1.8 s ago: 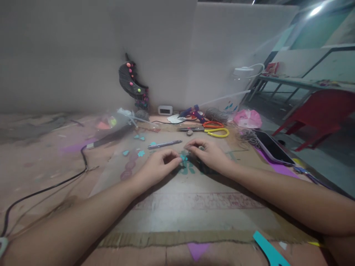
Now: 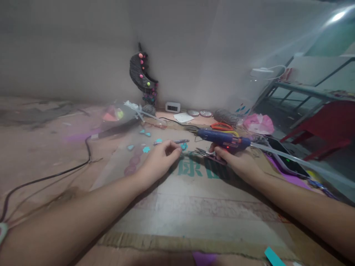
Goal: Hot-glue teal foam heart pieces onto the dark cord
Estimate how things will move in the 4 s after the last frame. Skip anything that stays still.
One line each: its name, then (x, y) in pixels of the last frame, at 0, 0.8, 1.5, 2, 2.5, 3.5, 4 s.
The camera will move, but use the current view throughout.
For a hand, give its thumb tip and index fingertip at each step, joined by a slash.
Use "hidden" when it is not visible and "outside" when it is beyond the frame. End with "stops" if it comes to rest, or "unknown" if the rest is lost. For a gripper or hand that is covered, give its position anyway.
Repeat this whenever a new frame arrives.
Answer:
blue hot glue gun: (223, 139) (218, 140) (225, 146) (218, 150) stops
dark cord with teal foam hearts: (184, 146) (194, 160) (184, 145) (182, 143) stops
left hand: (181, 149)/(179, 153) (190, 160)/(187, 165) (180, 147)/(179, 151) stops
right hand: (214, 146)/(213, 151) (208, 150)/(196, 150) (212, 153)/(211, 156) (207, 155)/(210, 160) stops

